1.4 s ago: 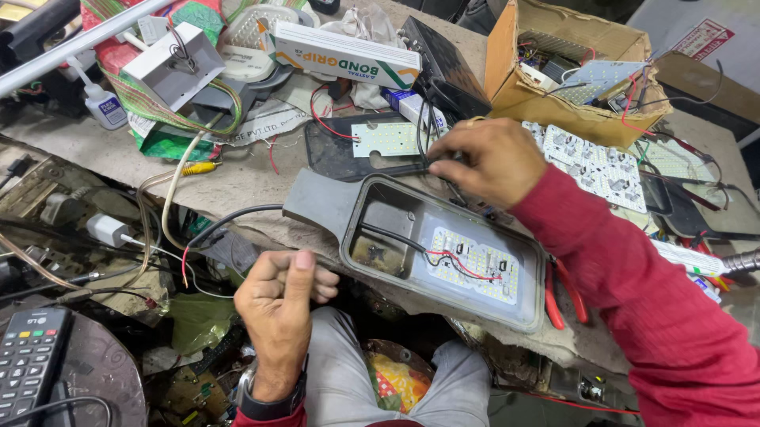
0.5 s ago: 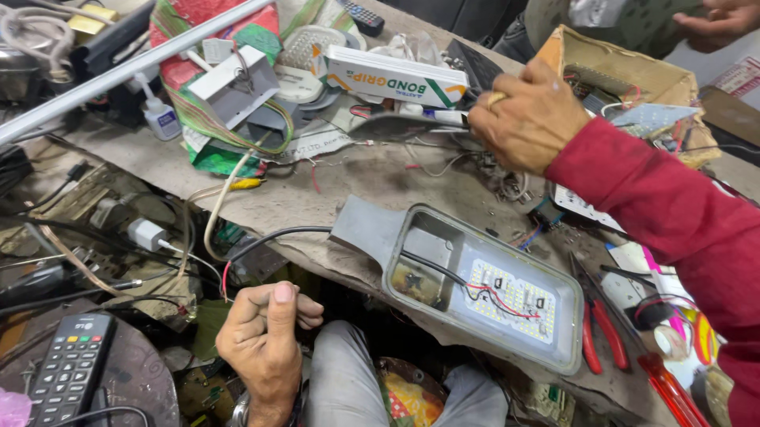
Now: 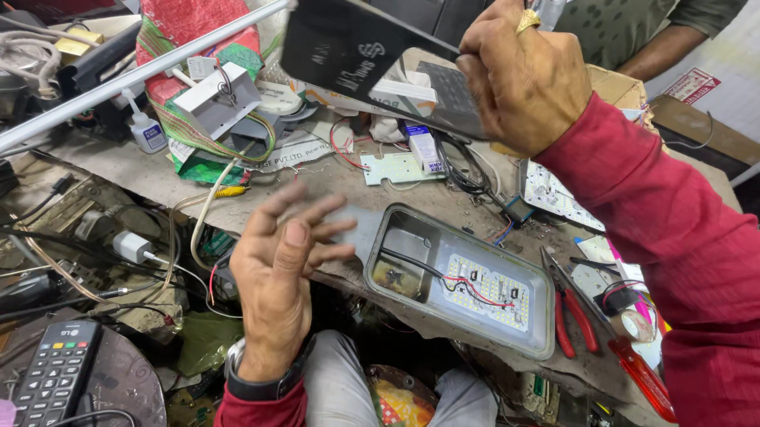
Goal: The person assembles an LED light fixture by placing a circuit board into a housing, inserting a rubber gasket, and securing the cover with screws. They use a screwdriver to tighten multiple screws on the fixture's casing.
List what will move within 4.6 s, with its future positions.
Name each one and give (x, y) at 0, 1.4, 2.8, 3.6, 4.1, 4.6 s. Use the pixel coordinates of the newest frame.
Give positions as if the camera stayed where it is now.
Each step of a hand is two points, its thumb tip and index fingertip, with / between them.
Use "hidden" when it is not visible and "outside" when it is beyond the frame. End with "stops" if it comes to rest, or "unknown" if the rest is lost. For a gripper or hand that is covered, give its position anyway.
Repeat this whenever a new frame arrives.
black-framed glass cover: (389, 71) (219, 195) (402, 214) (309, 169) (546, 243) (506, 350)
white cloth rag: hidden outside hidden (474, 164) stops
left hand: (296, 232)/(301, 192) (65, 251)/(155, 103) (357, 68)/(411, 66) (290, 121)/(258, 71) (442, 198)/(457, 171) (441, 315)/(473, 300)
right hand: (471, 58)/(477, 51) outside (371, 40)/(372, 50) (532, 137)/(478, 143) (675, 316)/(666, 288) (565, 426)/(545, 291)

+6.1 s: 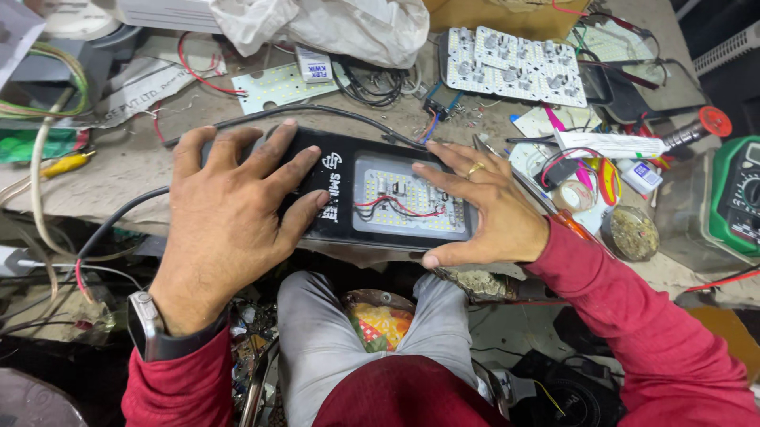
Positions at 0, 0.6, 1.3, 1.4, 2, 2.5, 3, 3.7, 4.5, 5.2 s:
black-framed glass cover: (347, 192) (363, 194) (366, 196) (370, 192) (371, 202) (380, 191) (377, 208) (381, 215) (378, 209) (379, 202)
grey LED light housing: (332, 192) (332, 192) (332, 192) (332, 192) (332, 192) (332, 192) (350, 211) (352, 214) (347, 209) (348, 202)
left hand: (322, 199)/(307, 149) (321, 201)/(315, 153) (315, 218)/(335, 165) (319, 220)/(363, 175) (382, 272)/(369, 180) (361, 215)/(362, 184) (363, 247)/(361, 199) (360, 244)/(368, 202) stops
right hand: (431, 267)/(418, 172) (452, 274)/(457, 157) (448, 279)/(447, 159) (448, 276)/(443, 159) (446, 242)/(452, 151) (441, 244)/(459, 168) (454, 267)/(466, 232) (417, 133)/(413, 125) (406, 123)/(405, 106) (416, 75)/(422, 66)

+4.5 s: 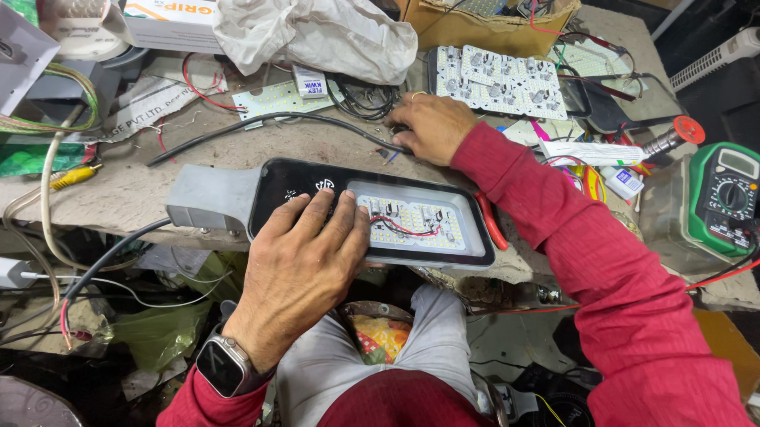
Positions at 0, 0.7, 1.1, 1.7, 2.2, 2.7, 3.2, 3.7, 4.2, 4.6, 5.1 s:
black-framed glass cover: (370, 216) (371, 210) (376, 212) (374, 208) (375, 203) (348, 176) (343, 173) (338, 170) (332, 167) (321, 165) hidden
grey LED light housing: (342, 217) (349, 212) (357, 216) (362, 214) (366, 209) (359, 197) (343, 183) (336, 179) (343, 186) (344, 180) (341, 171)
small metal clip with screw: hidden (403, 87) (413, 113) (468, 106) (528, 157) (481, 208) (479, 235) (466, 237) (471, 184) (475, 179) (471, 166)
left hand: (357, 252)/(359, 210) (360, 250)/(360, 211) (372, 256)/(367, 221) (387, 246)/(392, 208) (424, 237)/(408, 213) (435, 199)/(428, 190) (450, 178)/(430, 164) (444, 179)/(429, 165) (431, 193)/(461, 152) (438, 181)/(458, 158) (448, 171)/(480, 137)
right hand: (395, 138)/(394, 122) (404, 93)/(409, 85) (414, 115)/(427, 108) (470, 110)/(473, 102) (530, 163)/(533, 153) (477, 222)/(497, 203) (476, 244)/(484, 221) (470, 247)/(481, 222) (481, 198)/(492, 189) (474, 195)/(490, 185) (472, 178)/(481, 174)

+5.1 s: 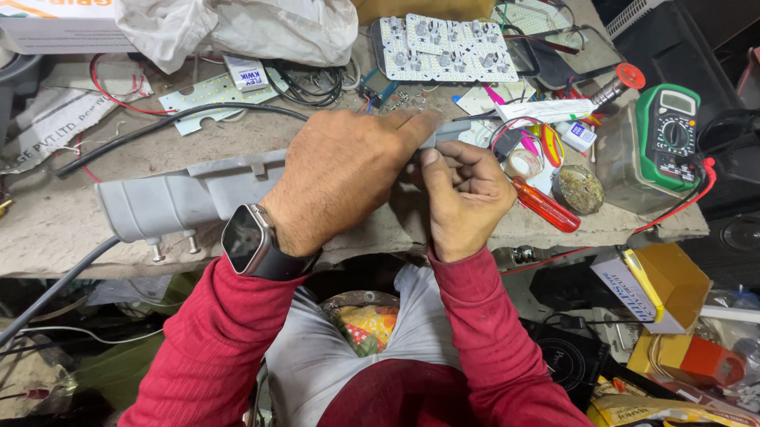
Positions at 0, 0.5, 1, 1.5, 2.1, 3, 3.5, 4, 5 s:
grey LED light housing: (275, 178) (274, 172) (275, 171) (281, 171) (301, 164) (327, 156) (319, 161) (311, 169) (301, 166)
red-handled screwdriver: (522, 190) (522, 190) (522, 190) (522, 190) (522, 190) (522, 190) (522, 190) (522, 190) (568, 241)
left hand: (403, 153)/(431, 111) (398, 147)/(411, 131) (396, 145)/(421, 115) (414, 135)/(411, 128) (415, 136)/(407, 124) (436, 121)/(418, 118) (447, 122)/(427, 126) (436, 125)/(413, 126) (427, 111)/(408, 111)
right hand: (431, 155)/(440, 150) (440, 158)/(446, 152) (436, 149)/(418, 148) (428, 152)/(411, 159) (426, 159)/(411, 159) (425, 154)/(410, 162) (436, 155)/(420, 163) (436, 149)/(424, 157) (577, 279)/(593, 263)

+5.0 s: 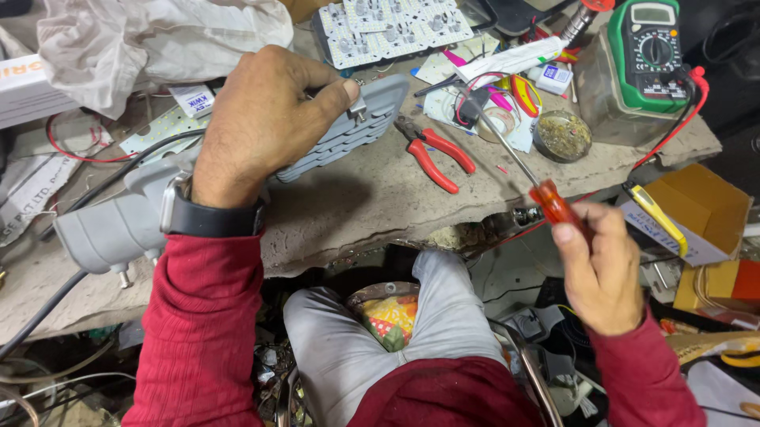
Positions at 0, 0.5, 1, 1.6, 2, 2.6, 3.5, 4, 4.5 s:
black-framed glass cover: hidden hidden hidden hidden (228, 185) (298, 191) (290, 193) (300, 190) (300, 190)
grey LED light housing: (237, 172) (236, 160) (254, 157) (247, 167) (234, 211) (277, 213) (268, 214) (279, 209) (279, 209)
red-handled screwdriver: (540, 192) (456, 219) (500, 173) (485, 169) (481, 161) (473, 152) (468, 149) (551, 237) hidden
small metal clip with screw: (357, 109) (366, 99) (363, 97) (365, 118) (382, 148) hidden hidden (385, 175) (385, 175)
left hand: (349, 89)/(336, 94) (358, 84)/(356, 83) (360, 81)/(349, 75) (362, 102)/(351, 101) (377, 163)/(356, 157) (386, 205)/(395, 163) (382, 195)/(366, 152) (473, 267)/(486, 225) (361, 374)/(352, 379)
right hand: (555, 229)/(570, 209) (464, 256)/(472, 219) (509, 200)/(526, 175) (502, 189)/(516, 171) (504, 190)/(520, 168) (492, 176)/(507, 160) (486, 169)/(502, 150) (591, 237)/(584, 222) unknown

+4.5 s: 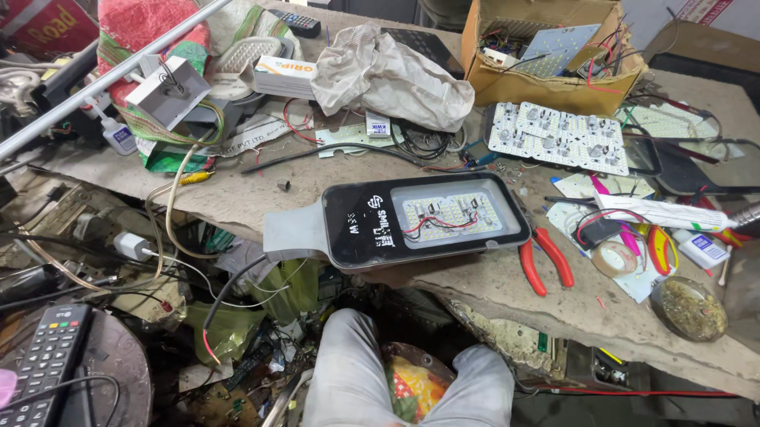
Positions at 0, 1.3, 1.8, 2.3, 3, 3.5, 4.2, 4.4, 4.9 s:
grey LED light housing: (401, 228) (401, 228) (401, 228) (405, 218) (431, 191) (434, 186) stops
red-handled screwdriver: hidden (389, 385) (399, 407) (620, 358) (628, 347) (570, 311) (538, 286) (536, 287) (566, 284)
small metal clip with screw: (492, 243) (492, 243) (492, 243) (502, 214) (514, 177) (523, 171) (521, 161) stops
left hand: (377, 407)/(366, 406) (269, 264)/(297, 313) (311, 314)/(349, 366) (471, 259)/(505, 232) (477, 199)/(518, 159) (523, 168)/(534, 156) (520, 157)/(528, 151) (519, 161)/(521, 153) (515, 162)/(510, 157)

